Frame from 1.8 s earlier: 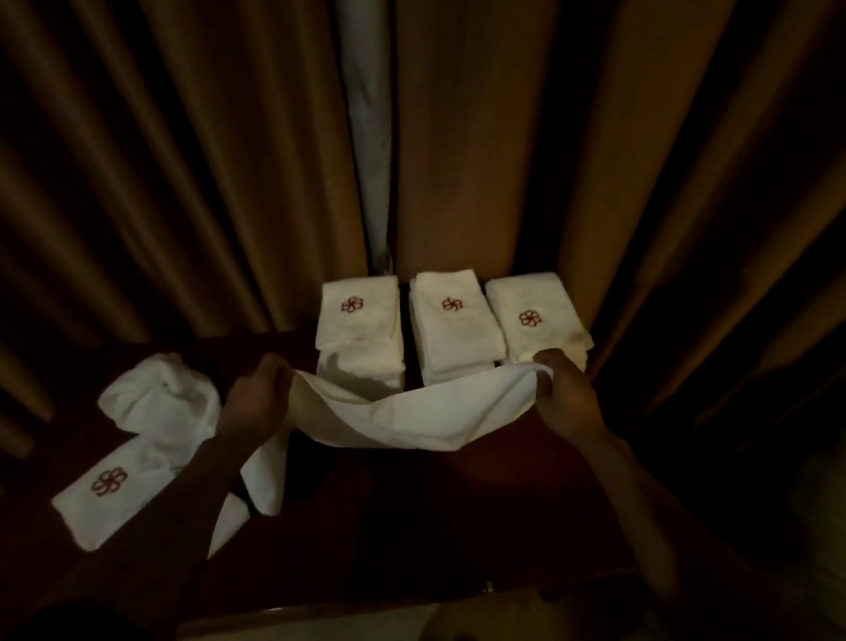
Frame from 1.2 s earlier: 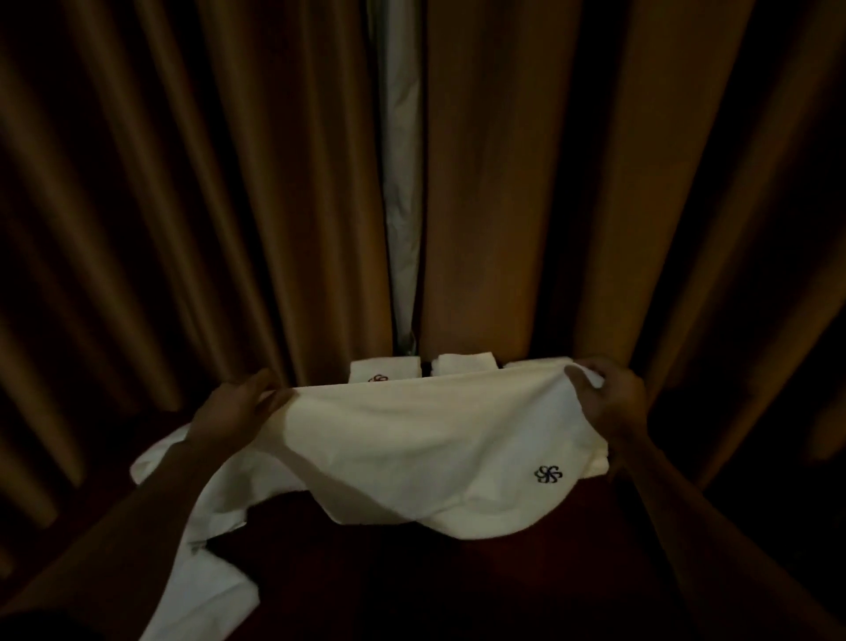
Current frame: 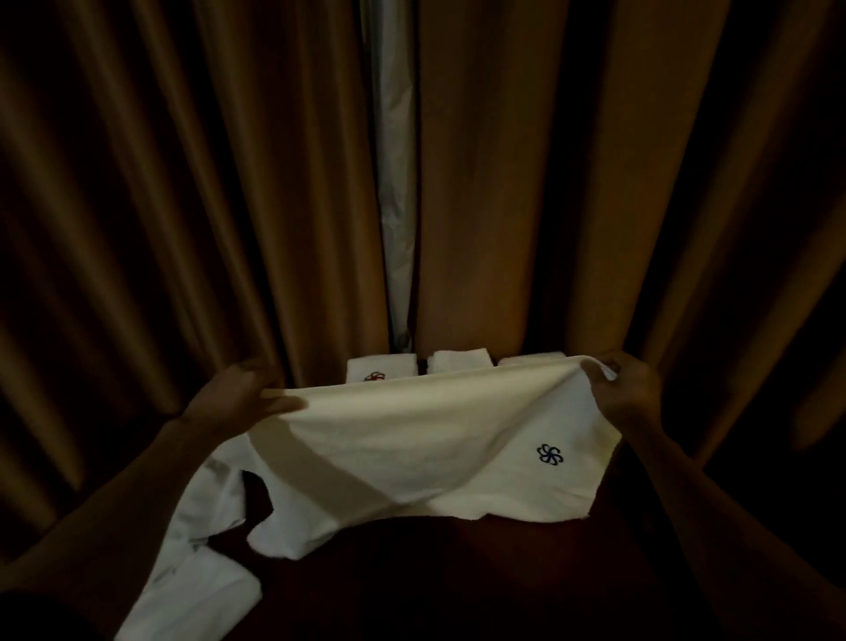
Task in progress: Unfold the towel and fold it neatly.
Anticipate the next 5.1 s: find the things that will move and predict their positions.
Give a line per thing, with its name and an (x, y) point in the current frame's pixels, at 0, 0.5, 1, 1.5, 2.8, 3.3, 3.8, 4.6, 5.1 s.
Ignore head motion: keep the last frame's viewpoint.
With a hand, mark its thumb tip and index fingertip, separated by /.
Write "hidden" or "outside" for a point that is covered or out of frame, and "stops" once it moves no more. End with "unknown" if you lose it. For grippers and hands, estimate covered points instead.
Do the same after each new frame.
white towel with dark flower emblem: (430, 443) (435, 532) (429, 566) (433, 583) (432, 588) (422, 586) (413, 581) (397, 580) (401, 574)
left hand: (298, 405)/(272, 398) (326, 522)/(304, 534) (337, 595)/(323, 598) (381, 638)/(340, 568) outside/(337, 597) outside/(302, 593) outside/(293, 580) (324, 595)/(275, 567) (446, 561)/(421, 515)
right hand: (585, 361)/(592, 363) (573, 501)/(576, 507) (530, 573)/(555, 604) (515, 639)/(523, 551) outside/(535, 579) (461, 603)/(470, 542) (428, 636)/(443, 550) (411, 620)/(424, 547) (494, 564)/(518, 518)

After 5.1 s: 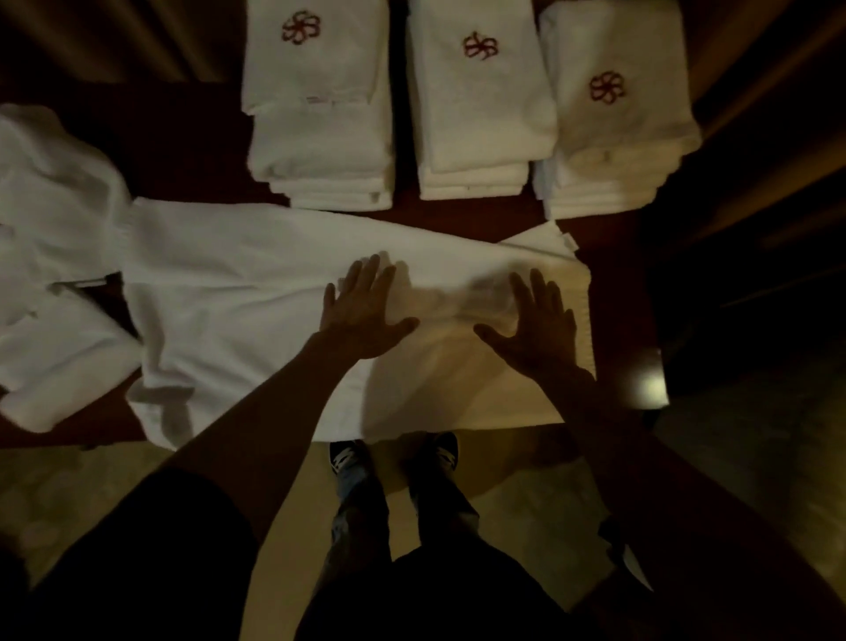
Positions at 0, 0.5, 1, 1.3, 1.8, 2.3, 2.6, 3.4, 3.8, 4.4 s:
white towel with dark flower emblem: (364, 324) (377, 330) (397, 327) (403, 326) (403, 332) (401, 330) (400, 323) stops
left hand: (417, 319)/(389, 263) (456, 288)/(447, 252) (472, 323)/(460, 259) (467, 324)/(442, 256) (441, 308)/(426, 261) (399, 287)/(382, 250) (379, 289)/(350, 245) (379, 290)/(344, 237) (348, 313)/(320, 276) (355, 382)/(336, 345)
right hand: (477, 325)/(517, 274) (541, 294)/(561, 275) (523, 317)/(580, 253) (528, 309)/(591, 248) (487, 324)/(539, 255) (469, 311)/(516, 249) (460, 307)/(507, 243) (454, 292)/(504, 229) (476, 314)/(516, 259) (520, 376)/(559, 332)

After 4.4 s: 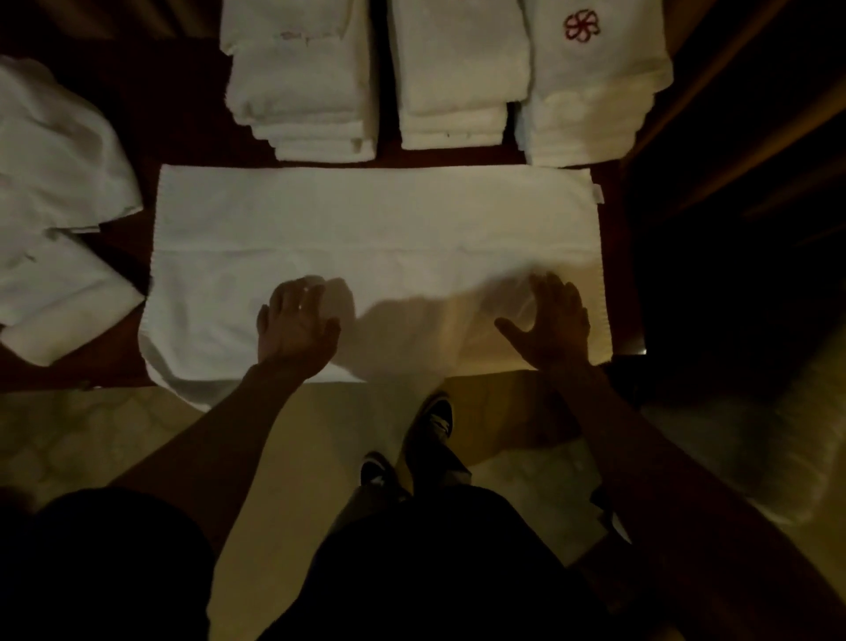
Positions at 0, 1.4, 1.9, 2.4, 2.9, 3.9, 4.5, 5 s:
white towel with dark flower emblem: (378, 270) (371, 298) (375, 288) (388, 270) (371, 268) (354, 259) (360, 257) (387, 258)
left hand: (336, 323)/(318, 289) (173, 394)/(177, 394) (171, 319)/(148, 307) (209, 272)/(204, 258) (156, 228)/(167, 234) (174, 255)/(161, 242) (363, 276)/(360, 250) (498, 384)/(502, 354)
right hand: (497, 317)/(536, 276) (384, 405)/(409, 372) (345, 370)/(366, 328) (298, 307)/(308, 272) (267, 323)/(292, 305) (300, 263)/(313, 268) (431, 296)/(451, 277) (559, 382)/(563, 378)

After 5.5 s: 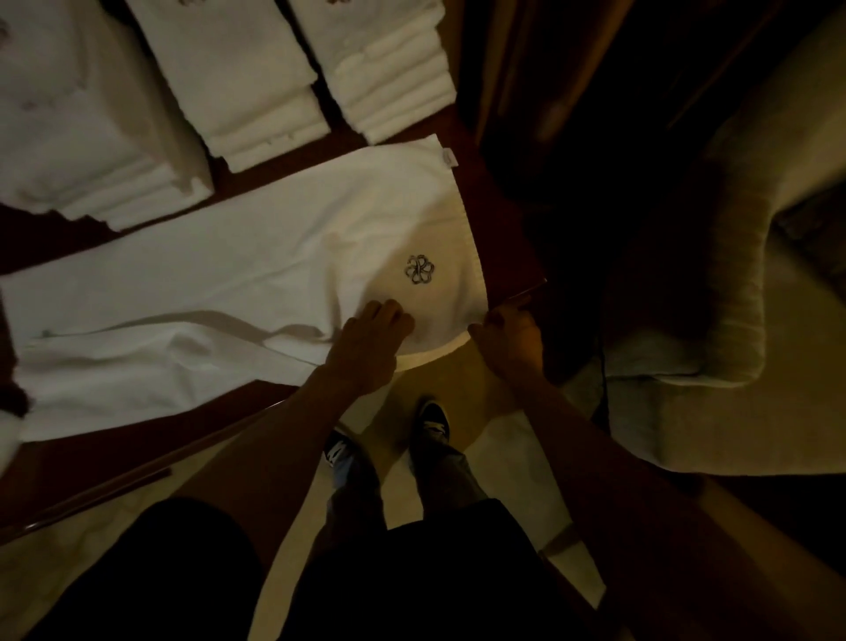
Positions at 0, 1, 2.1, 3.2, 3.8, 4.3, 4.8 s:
white towel with dark flower emblem: (258, 288) (248, 289) (260, 288) (265, 282) (246, 296) (234, 309) (251, 300)
left hand: (384, 362)/(399, 334) (373, 361)/(362, 349) (332, 310)/(327, 289) (127, 381)/(72, 373) (36, 445)/(12, 439) (47, 487)/(30, 472) (54, 416)/(44, 392)
right hand: (474, 324)/(486, 323) (501, 321)/(475, 285) (497, 264)/(507, 259) (339, 297)/(359, 241) (186, 379)/(179, 333) (150, 409)/(146, 361) (102, 409)/(119, 342)

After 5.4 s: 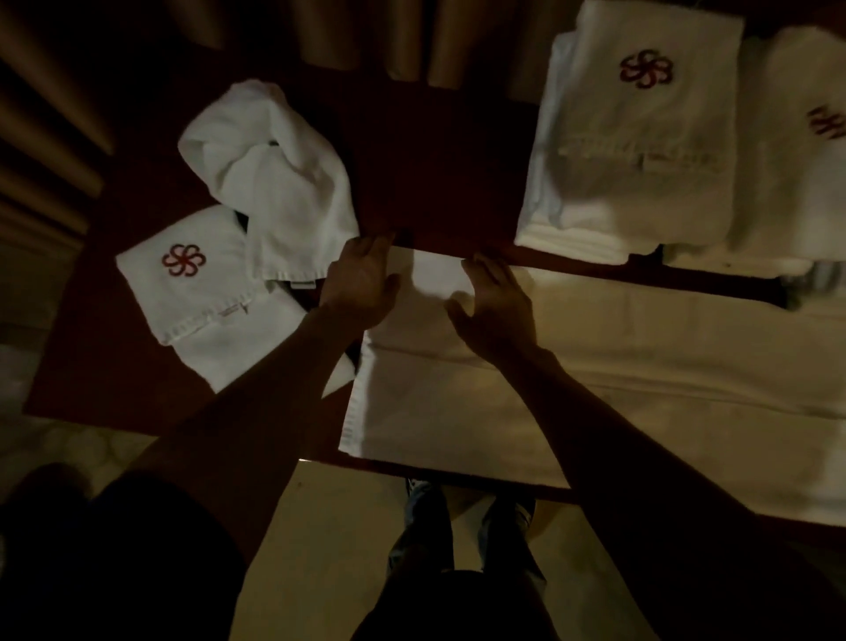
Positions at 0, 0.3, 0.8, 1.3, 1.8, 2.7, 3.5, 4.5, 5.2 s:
white towel with dark flower emblem: (601, 386) (599, 386) (598, 382) (621, 419) (618, 439) (610, 451) (611, 453) (593, 399) (593, 399)
left hand: (397, 275)/(387, 228) (395, 258)/(392, 218) (392, 257)/(395, 249) (381, 334)/(391, 325) (388, 447)/(385, 433) (337, 442)/(351, 439) (381, 435)/(390, 417) (463, 396)/(435, 330) (658, 434)/(667, 411)
right hand: (449, 299)/(471, 275) (466, 288)/(482, 251) (480, 284)/(485, 273) (501, 361)/(504, 359) (488, 453)/(489, 442) (459, 463)/(460, 461) (486, 431)/(485, 425) (477, 405)/(507, 343) (769, 458)/(801, 425)

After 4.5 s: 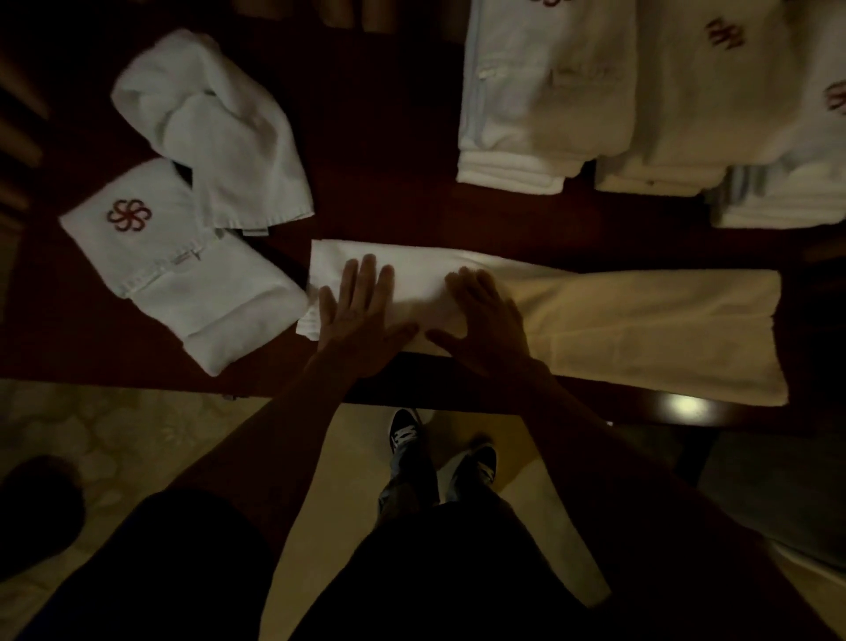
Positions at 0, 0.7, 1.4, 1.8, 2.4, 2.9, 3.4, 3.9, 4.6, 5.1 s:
white towel with dark flower emblem: (535, 321) (535, 321) (547, 321) (567, 321) (575, 332) (553, 326) (558, 303) (558, 303) (556, 301) (551, 302)
left hand: (416, 325)/(385, 267) (591, 339)/(598, 319) (639, 324)/(628, 308) (662, 302)/(641, 300) (672, 357)/(658, 350) (627, 346)/(622, 310) (650, 334)/(633, 270) (534, 319)/(525, 279) (340, 310)/(335, 299) (339, 291)/(324, 285)
right hand: (428, 331)/(453, 272) (688, 351)/(714, 319) (744, 323)/(748, 303) (782, 301)/(779, 295) (811, 389)/(809, 383) (724, 369)/(744, 337) (704, 341)/(743, 288) (606, 325)/(618, 284) (522, 329)/(523, 329) (480, 312)/(490, 310)

